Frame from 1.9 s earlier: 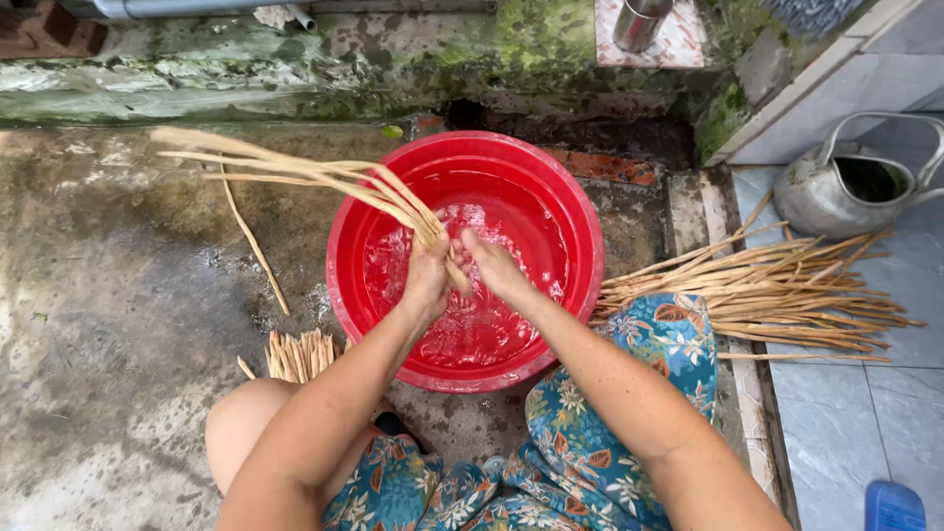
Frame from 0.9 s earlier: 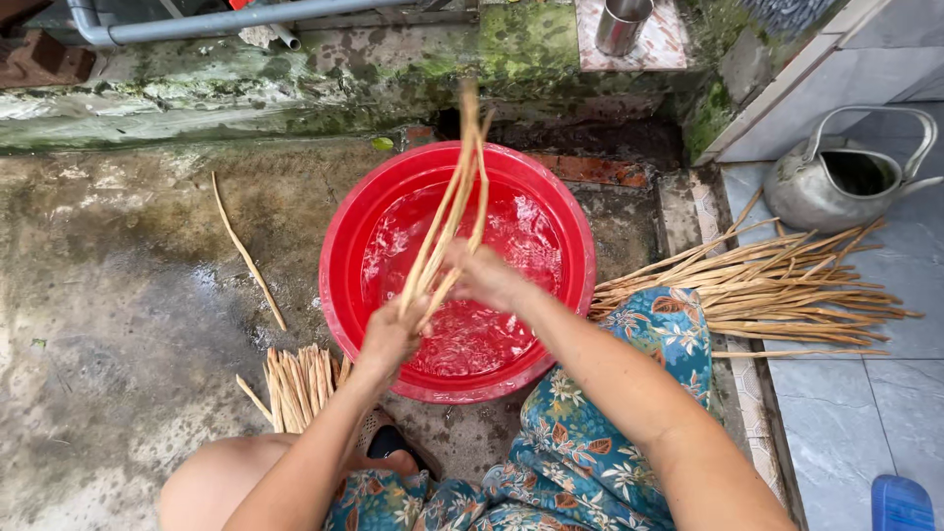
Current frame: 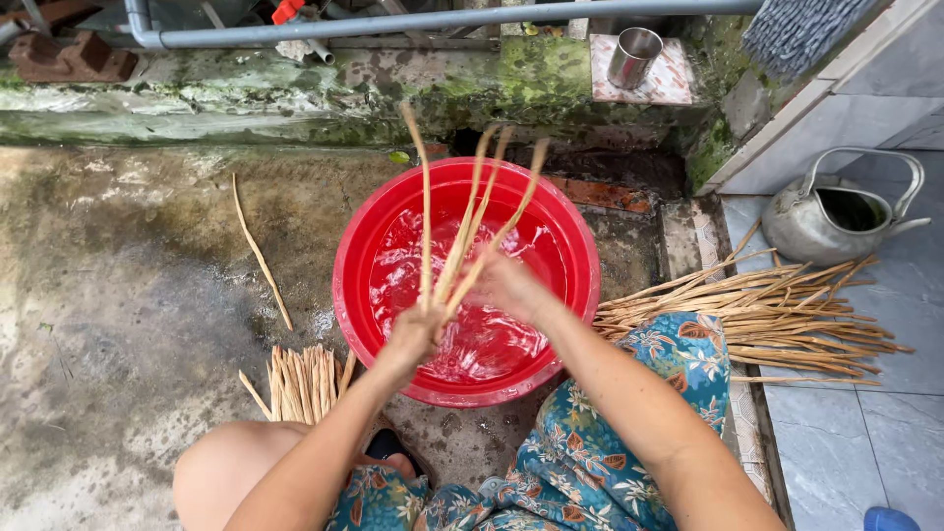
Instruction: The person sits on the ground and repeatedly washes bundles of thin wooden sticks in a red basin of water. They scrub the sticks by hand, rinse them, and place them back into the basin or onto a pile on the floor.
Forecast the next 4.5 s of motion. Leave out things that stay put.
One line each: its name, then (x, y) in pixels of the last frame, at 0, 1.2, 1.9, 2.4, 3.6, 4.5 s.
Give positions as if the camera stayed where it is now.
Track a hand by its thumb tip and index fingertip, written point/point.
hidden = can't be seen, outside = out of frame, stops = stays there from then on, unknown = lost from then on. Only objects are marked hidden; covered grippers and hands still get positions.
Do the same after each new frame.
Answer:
small bundle of thin tan sticks: (460, 236) (541, 260) (443, 239) (519, 285) (515, 307) (483, 257)
left hand: (445, 313)/(455, 321) (522, 306)/(527, 334) (504, 302)/(507, 317) (446, 331)/(457, 332) (475, 371)/(469, 402) (439, 337)/(439, 337)
right hand: (482, 250)/(467, 247) (552, 217)/(543, 215) (470, 254)/(460, 260) (567, 236)/(557, 238) (525, 281)/(516, 284) (501, 315)/(519, 309)

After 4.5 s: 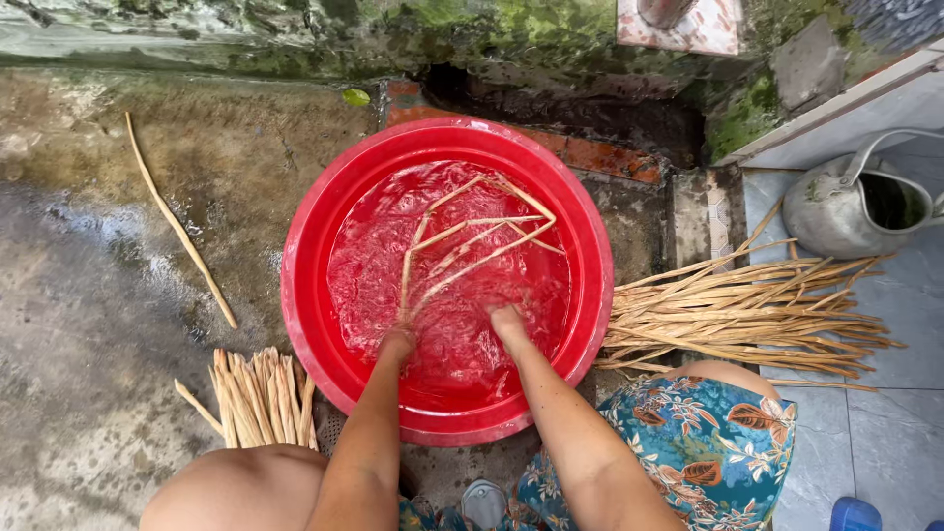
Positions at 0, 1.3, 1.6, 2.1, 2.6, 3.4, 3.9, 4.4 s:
small bundle of thin tan sticks: (465, 229) (441, 268) (494, 296) (395, 245) (504, 322) (424, 284) (400, 231) (443, 236)
left hand: (414, 324)/(414, 320) (411, 331)/(419, 339) (483, 383)/(476, 401) (373, 331)/(386, 327) (446, 399)/(447, 418) (438, 371)/(434, 385) (352, 298)/(354, 300) (421, 336)/(413, 330)
right hand: (486, 303)/(505, 291) (450, 274)/(420, 275) (490, 273)/(480, 269) (496, 265)/(458, 278) (513, 272)/(508, 277) (419, 303)/(411, 299) (518, 283)/(530, 279) (435, 341)/(437, 329)

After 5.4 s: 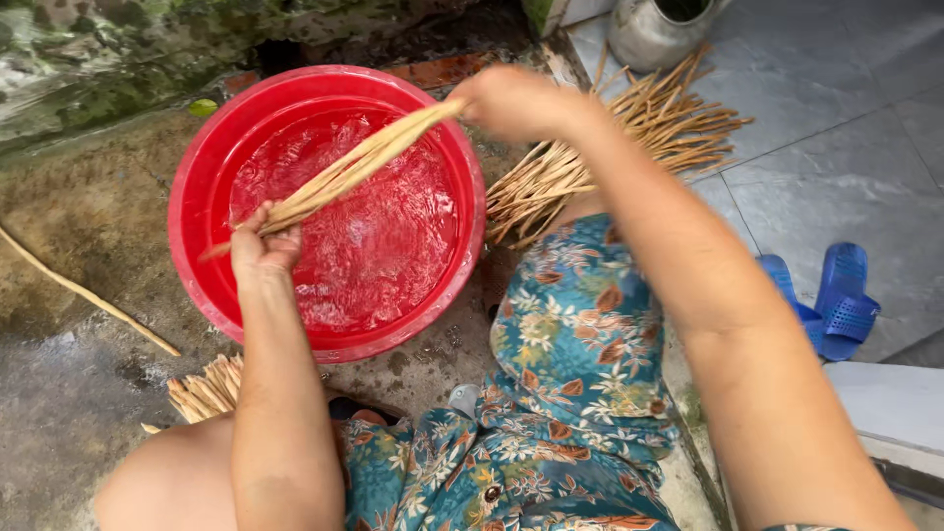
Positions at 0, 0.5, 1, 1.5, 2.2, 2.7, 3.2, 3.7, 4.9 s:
small bundle of thin tan sticks: (347, 170) (708, 91) (588, 122) hidden hidden hidden hidden hidden hidden
single thin tan stick: (77, 289) (77, 289) (77, 289) (77, 289) (76, 314) outside hidden hidden hidden
thicker bundle of tan sticks: hidden hidden hidden hidden hidden hidden hidden (257, 461) (121, 470)
left hand: (258, 204)/(265, 197) (245, 133)/(259, 125) (11, 259)/(16, 249) (128, 400)/(114, 399) (194, 354)/(173, 347) outside outside (260, 440)/(234, 470) (140, 464)/(121, 469)
right hand: (470, 117)/(460, 114) (681, 162)/(671, 167) (531, 224)/(531, 229) (502, 120)/(493, 121) (414, 186)/(407, 173) (393, 177)/(387, 164) (387, 181)/(377, 165) (416, 181)/(413, 166) (435, 163)/(430, 150)

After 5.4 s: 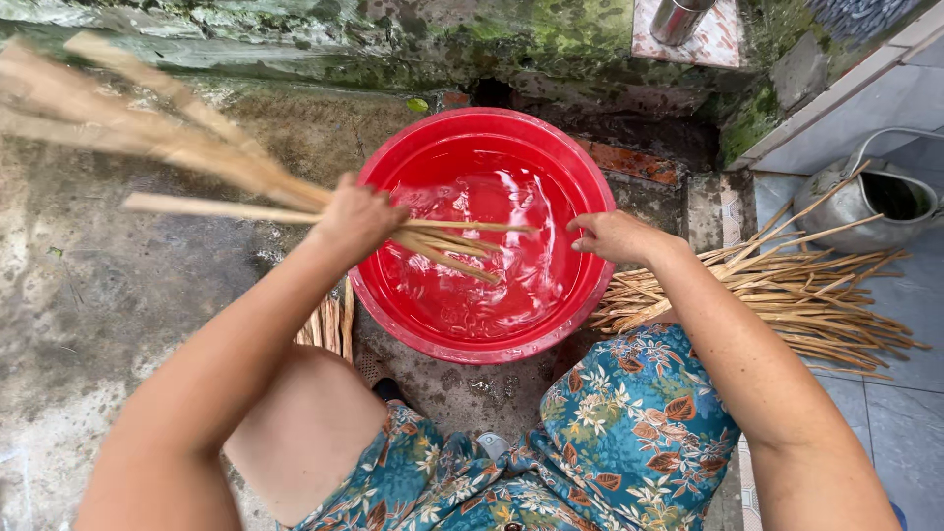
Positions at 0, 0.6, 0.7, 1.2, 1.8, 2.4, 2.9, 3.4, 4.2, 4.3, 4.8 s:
thicker bundle of tan sticks: (295, 192) (433, 222) (433, 222) (447, 233) (468, 241) (447, 211) (517, 264) (457, 208) (465, 206) (476, 199) (507, 227)
left hand: (371, 235)/(391, 215) (433, 297)/(414, 289) (446, 286)/(421, 275) (466, 283)/(468, 303) (498, 308)/(483, 312) (475, 264)/(473, 267) (488, 290)/(465, 274) (434, 244)/(429, 252) (456, 241)/(463, 247) (467, 237)/(469, 257) (496, 269)/(505, 283)
right hand: (572, 245)/(569, 226) (574, 220)/(578, 206) (547, 215)/(560, 194) (456, 310)/(466, 286) (484, 319)/(483, 316) (488, 246)/(501, 243) (554, 216)/(546, 213) (539, 198)/(518, 206) (564, 153)/(545, 168) (487, 192)/(477, 201) (508, 195)/(505, 196)

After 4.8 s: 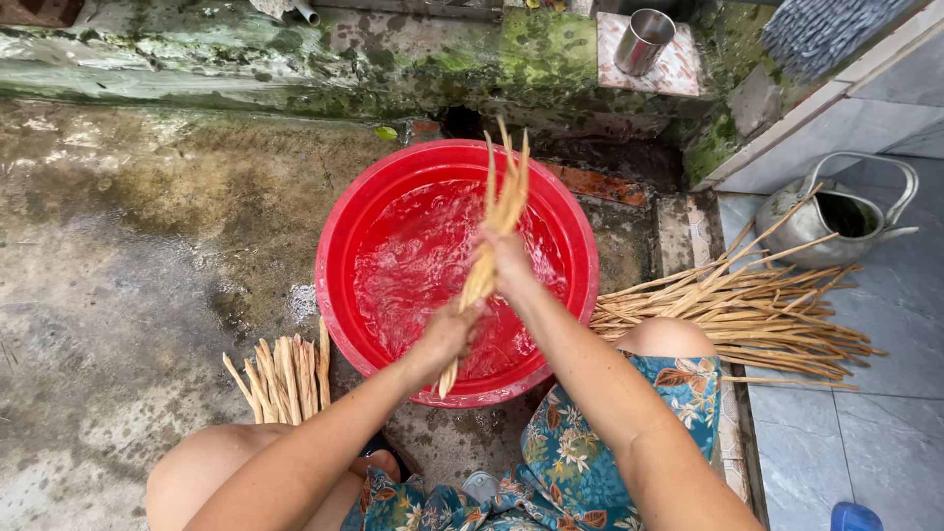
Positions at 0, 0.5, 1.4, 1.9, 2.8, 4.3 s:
thicker bundle of tan sticks: (487, 258) (462, 261) (531, 200) (465, 233) (485, 250) (473, 204)
left hand: (480, 306)/(489, 319) (419, 307)/(426, 299) (453, 262)/(439, 241) (439, 204)/(471, 210) (482, 225)/(494, 259) (454, 221)/(478, 221)
right hand: (486, 227)/(483, 228) (609, 204)/(577, 210) (531, 172)/(518, 168) (462, 214)/(466, 185) (482, 190)/(470, 187) (476, 215)/(472, 200)

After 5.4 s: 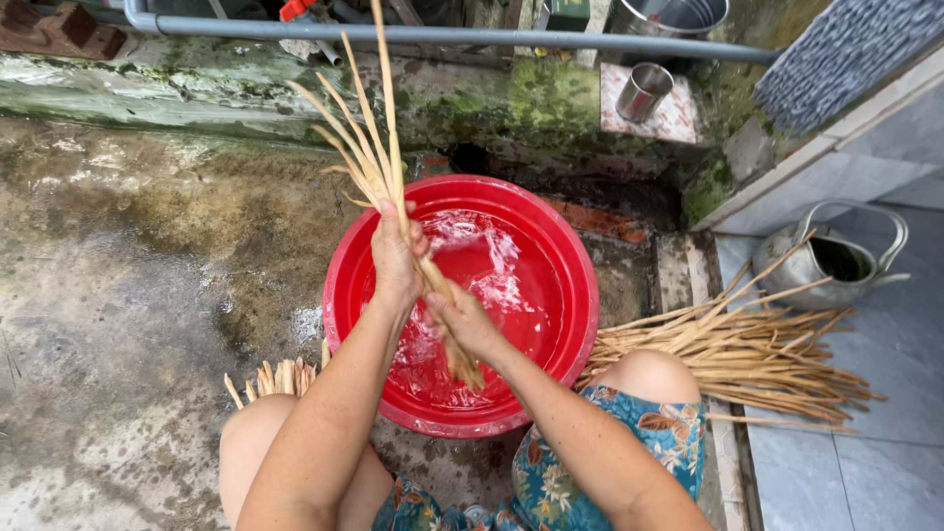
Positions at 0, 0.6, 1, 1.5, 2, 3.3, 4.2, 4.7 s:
thicker bundle of tan sticks: (406, 229) (444, 228) (447, 246) (455, 252) (420, 222) (472, 267) (520, 237) (471, 271)
left hand: (384, 200)/(416, 205) (438, 244)/(472, 255) (444, 251)/(476, 253) (467, 240)/(483, 255) (450, 226)/(445, 212) (460, 259)/(487, 268) (504, 305)/(505, 332) (458, 252)/(497, 267)
right hand: (433, 289)/(428, 276) (453, 269)/(445, 249) (463, 265)/(458, 246) (489, 240)/(475, 229) (491, 271)/(463, 277) (478, 252)/(481, 236) (514, 227)/(503, 233) (474, 255)/(473, 235)

